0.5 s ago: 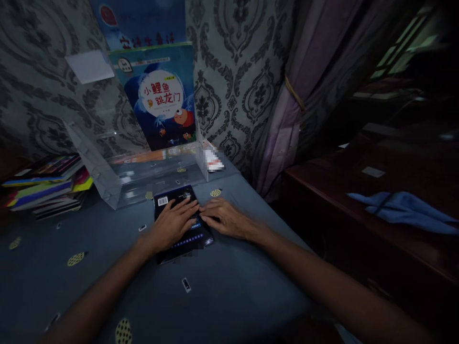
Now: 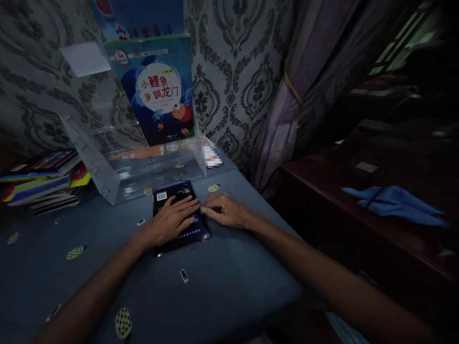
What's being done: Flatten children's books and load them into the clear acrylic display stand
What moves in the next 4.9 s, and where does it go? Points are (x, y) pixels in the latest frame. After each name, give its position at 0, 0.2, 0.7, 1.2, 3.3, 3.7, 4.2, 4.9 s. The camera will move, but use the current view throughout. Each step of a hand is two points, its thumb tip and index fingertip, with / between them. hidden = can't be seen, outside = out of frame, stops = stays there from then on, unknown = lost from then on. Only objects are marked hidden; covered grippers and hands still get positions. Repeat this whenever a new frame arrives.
dark blue children's military sports book: (179, 218) (179, 217) (180, 217) (180, 218) (184, 230) (183, 211) (179, 198) (163, 101)
left hand: (194, 219)/(201, 207) (195, 221)/(202, 207) (199, 233)/(208, 219) (197, 245)/(208, 231) unknown
right hand: (201, 208)/(210, 220) (202, 202)/(200, 208) (201, 206)/(192, 201) (201, 209)/(192, 203) (219, 221)/(207, 198) (207, 197)/(201, 185) (196, 172)/(189, 173) (191, 89)/(192, 104)

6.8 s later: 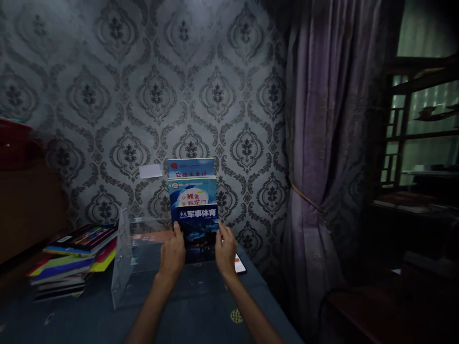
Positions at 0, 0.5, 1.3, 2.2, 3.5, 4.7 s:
black children's book with magenta trim: (87, 239) (87, 239) (87, 239) (87, 239) (79, 242) (60, 261)
left hand: (177, 236)/(175, 223) (179, 229)/(168, 215) (179, 230)/(170, 215) (176, 224)/(168, 209) (93, 258)/(90, 241) (50, 289)/(73, 258)
right hand: (219, 230)/(214, 219) (216, 226)/(216, 214) (214, 222)/(213, 211) (231, 211)/(227, 203) (183, 332)/(173, 322) outside/(177, 342)

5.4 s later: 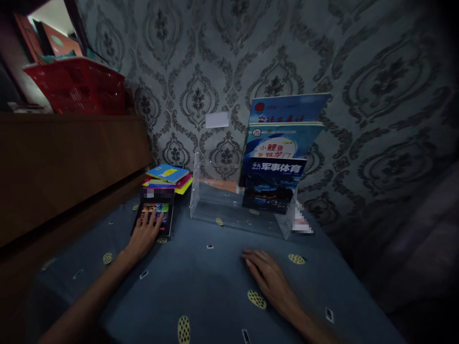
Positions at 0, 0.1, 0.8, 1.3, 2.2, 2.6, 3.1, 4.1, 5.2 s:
black children's book with magenta trim: (155, 213) (154, 231) (213, 281) (246, 276) (254, 267) (253, 267) (256, 266) (258, 264) (258, 270)
left hand: (149, 227)/(163, 215) (147, 241)/(165, 229) (207, 310)/(223, 291) (249, 333)/(264, 301) (247, 258)/(242, 241) (237, 245)/(234, 236) (240, 244)/(246, 238) (254, 244)/(267, 239) (255, 246)/(269, 247)
right hand: (247, 261)/(238, 258) (246, 261)/(238, 259) (247, 259)/(239, 258) (256, 255)/(249, 253) (259, 254)/(251, 245) (258, 255)/(252, 244) (259, 254)/(253, 244) (272, 246)/(265, 228) (271, 246)/(260, 228)

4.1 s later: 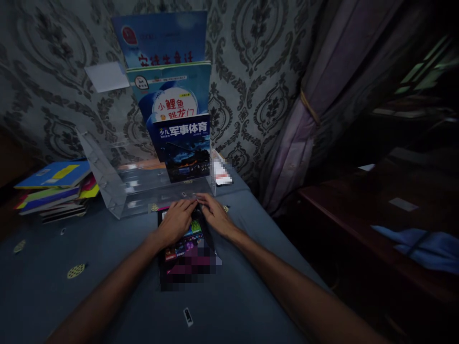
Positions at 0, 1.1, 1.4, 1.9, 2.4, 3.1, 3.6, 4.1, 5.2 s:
left hand: (189, 214)/(199, 203) (189, 216)/(202, 210) (189, 217)/(201, 211) (190, 220)/(203, 214) (190, 224)/(205, 219) (194, 235)/(209, 229) (193, 244)/(210, 236) (196, 253)/(212, 244) (157, 229)/(170, 218)
right hand: (204, 208)/(194, 195) (203, 209)/(191, 197) (205, 209)/(192, 199) (206, 210)/(191, 202) (207, 212)/(192, 205) (208, 212)/(193, 206) (208, 215)/(192, 209) (216, 226)/(198, 220) (203, 231)/(192, 228)

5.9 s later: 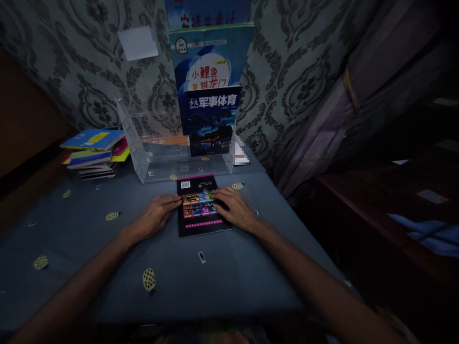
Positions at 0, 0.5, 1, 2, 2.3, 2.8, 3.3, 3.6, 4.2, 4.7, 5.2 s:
black children's book with magenta trim: (201, 204) (200, 204) (202, 204) (187, 211) (186, 212) (186, 209) (187, 208) (186, 212) (195, 205) stops
left hand: (171, 208)/(184, 203) (169, 235)/(188, 229) (186, 243)/(203, 238) (207, 251)/(200, 254) (204, 224)/(204, 211) (208, 213)/(202, 209) (208, 212)/(203, 210) (209, 216)/(204, 207) (211, 208)/(205, 198) (209, 234)/(209, 208) (208, 226)/(208, 214)
right hand: (213, 205)/(207, 198) (213, 205)/(207, 199) (213, 204)/(207, 199) (220, 195)/(211, 192) (221, 194)/(212, 191) (227, 188)/(219, 184) (228, 189)/(218, 185) (222, 195)/(214, 194) (211, 189)/(202, 183) (211, 194)/(202, 187) (214, 206)/(207, 198)

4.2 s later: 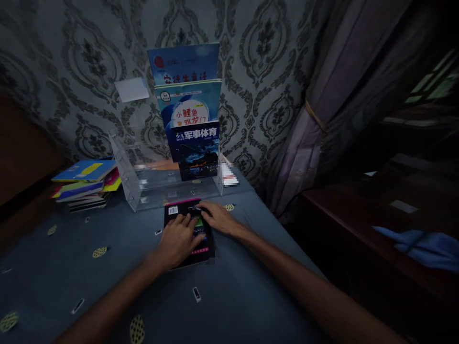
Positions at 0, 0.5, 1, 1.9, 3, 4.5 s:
black children's book with magenta trim: (187, 232) (187, 231) (188, 232) (188, 232) (185, 234) (200, 279)
left hand: (203, 235)/(197, 223) (203, 265)/(201, 235) (201, 255)/(201, 241) (171, 221)/(175, 210) (173, 220)/(178, 209) (185, 266)/(188, 244)
right hand: (203, 213)/(194, 208) (202, 219)/(194, 212) (206, 232)/(199, 224) (196, 242)/(194, 217) (205, 279)/(200, 243) unknown

